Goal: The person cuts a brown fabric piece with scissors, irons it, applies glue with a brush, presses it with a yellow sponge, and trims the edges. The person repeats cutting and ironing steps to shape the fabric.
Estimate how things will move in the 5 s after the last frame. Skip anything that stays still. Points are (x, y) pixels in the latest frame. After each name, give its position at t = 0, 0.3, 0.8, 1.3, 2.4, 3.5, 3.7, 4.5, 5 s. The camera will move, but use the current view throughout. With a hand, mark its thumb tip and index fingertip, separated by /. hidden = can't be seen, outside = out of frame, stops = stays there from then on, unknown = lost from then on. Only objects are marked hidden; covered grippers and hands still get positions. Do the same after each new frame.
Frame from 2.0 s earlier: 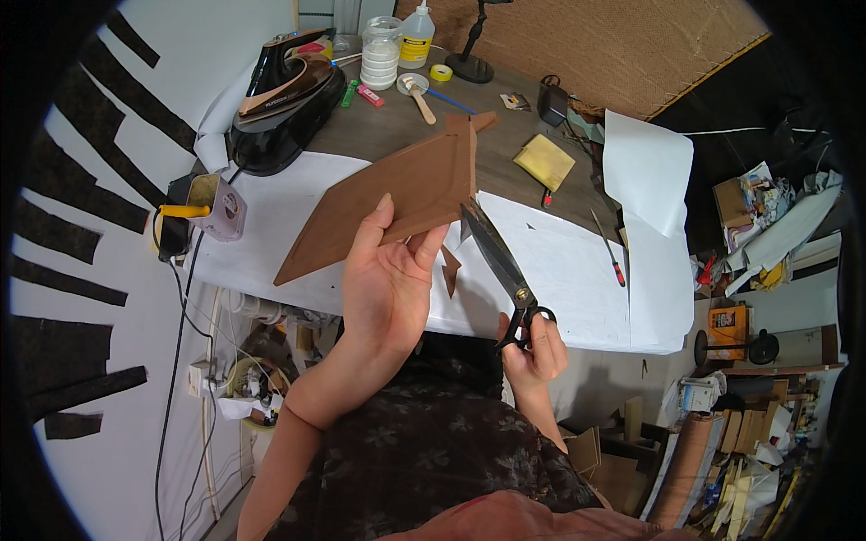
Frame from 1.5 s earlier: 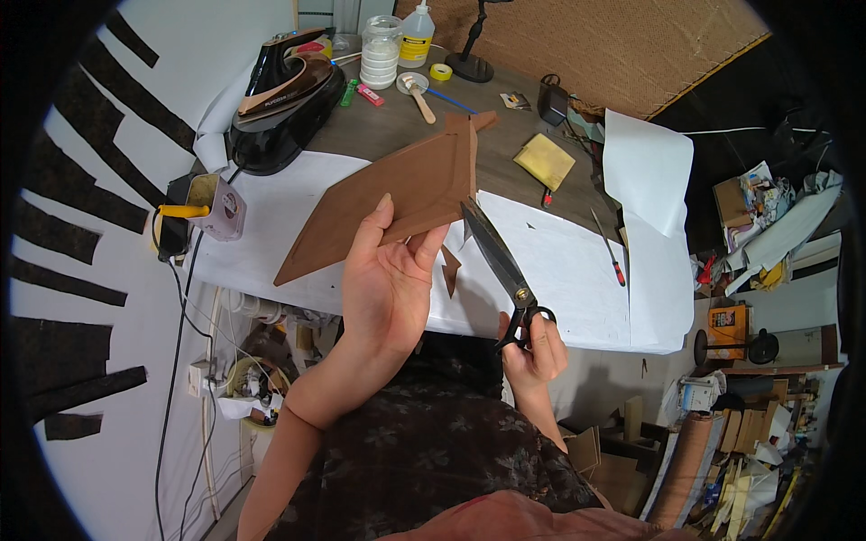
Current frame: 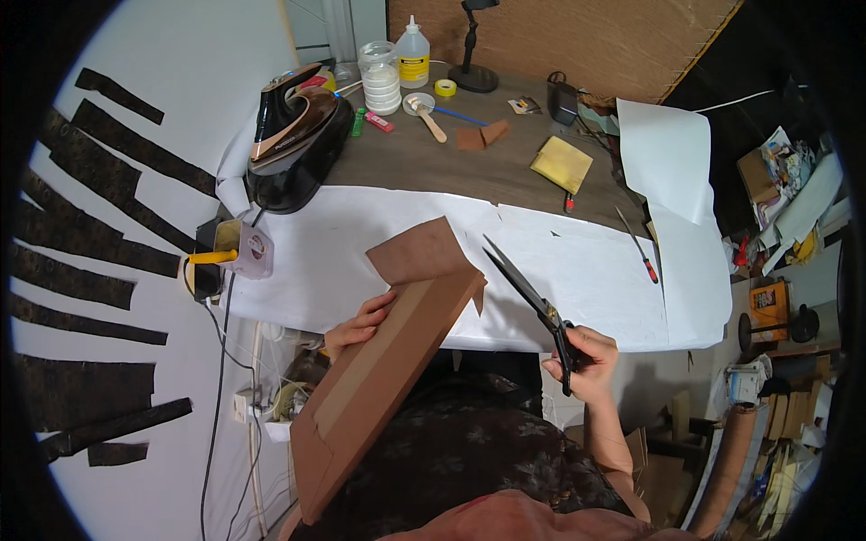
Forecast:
brown fabric-covered board: (383, 368) (377, 371) (371, 371) (371, 365) (366, 369) (364, 371) stops
black tailor scissors: (544, 308) (546, 329) (530, 332) (525, 333) (521, 334) (523, 333) (522, 335) (516, 335) (514, 336)
left hand: (372, 359)/(368, 335) (366, 358)/(365, 338) (363, 356)/(362, 338) (360, 356)/(358, 340) (352, 356)/(351, 342) stops
right hand: (541, 362)/(555, 331) (547, 377)/(560, 349) (537, 382)/(552, 359) (529, 383)/(543, 354) (530, 382)/(545, 356) (530, 384)/(542, 355) (531, 385)/(544, 356) (525, 384)/(538, 354) (522, 386)/(535, 354)

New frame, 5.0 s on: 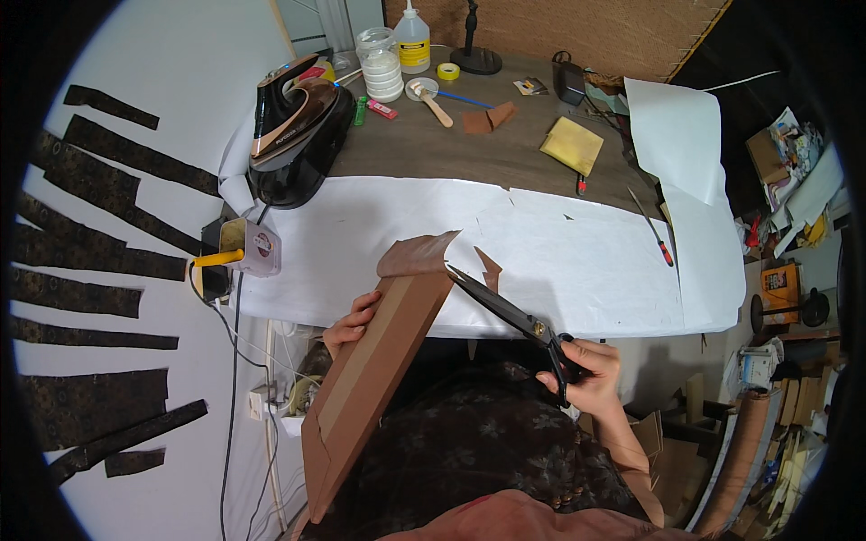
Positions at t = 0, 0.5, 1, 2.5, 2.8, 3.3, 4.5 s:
brown fabric-covered board: (375, 368) (372, 365) (349, 309) (302, 290) (302, 311) (276, 298) (316, 349)
black tailor scissors: (530, 325) (526, 324) (568, 293) (545, 257) stops
black and copper cordless iron: (290, 107) (290, 107) (290, 107) (290, 107) (290, 107) (293, 112) (466, 226)
left hand: (360, 352)/(360, 337) (366, 347)/(362, 338) (358, 345)/(350, 302) (282, 353)/(275, 325) (305, 378)/(276, 353) (253, 325)/(244, 322) (295, 306)/(280, 299)
right hand: (540, 375)/(552, 343) (530, 374)/(545, 342) (549, 347)/(569, 312) (390, 270)/(367, 251) (368, 260)/(353, 261) (302, 88)/(284, 80) (524, 231)/(508, 143)

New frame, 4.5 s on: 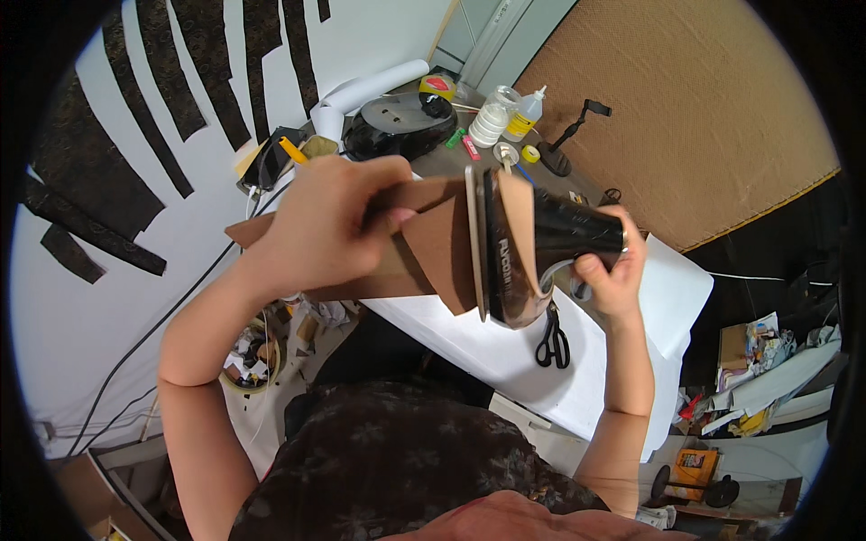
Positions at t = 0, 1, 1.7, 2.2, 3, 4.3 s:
brown fabric-covered board: (392, 257) (401, 279) (404, 282) (397, 273) (396, 277) (405, 273)
black and copper cordless iron: (534, 246) (533, 271) (534, 319) (516, 323) (499, 314) (470, 306)
left hand: (403, 217)/(399, 204) (418, 230)/(418, 222) (451, 249)/(455, 242) (456, 281)/(439, 269) (447, 280)/(425, 285) (409, 281)/(408, 250)
right hand: (575, 262)/(583, 216) (568, 277)/(572, 258) (543, 298)/(554, 286) (522, 304)/(534, 291) (501, 300)/(512, 279) (483, 296)/(506, 284)

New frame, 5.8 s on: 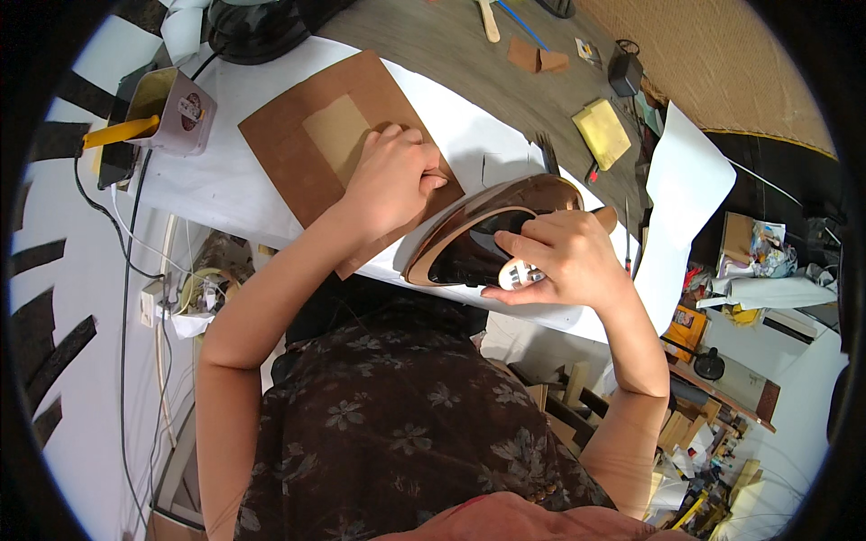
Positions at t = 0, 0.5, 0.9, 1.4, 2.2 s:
black and copper cordless iron: (494, 237) (481, 221) (470, 208) (454, 194) (442, 194)
left hand: (436, 177)/(422, 175) (433, 172)/(420, 173) (429, 168)/(419, 168) (325, 201)/(330, 178) (347, 243)/(329, 239)
right hand: (497, 288)/(516, 248) (484, 275)/(514, 238) (474, 263)/(512, 228) (465, 244)/(499, 206) (474, 228)/(477, 180)

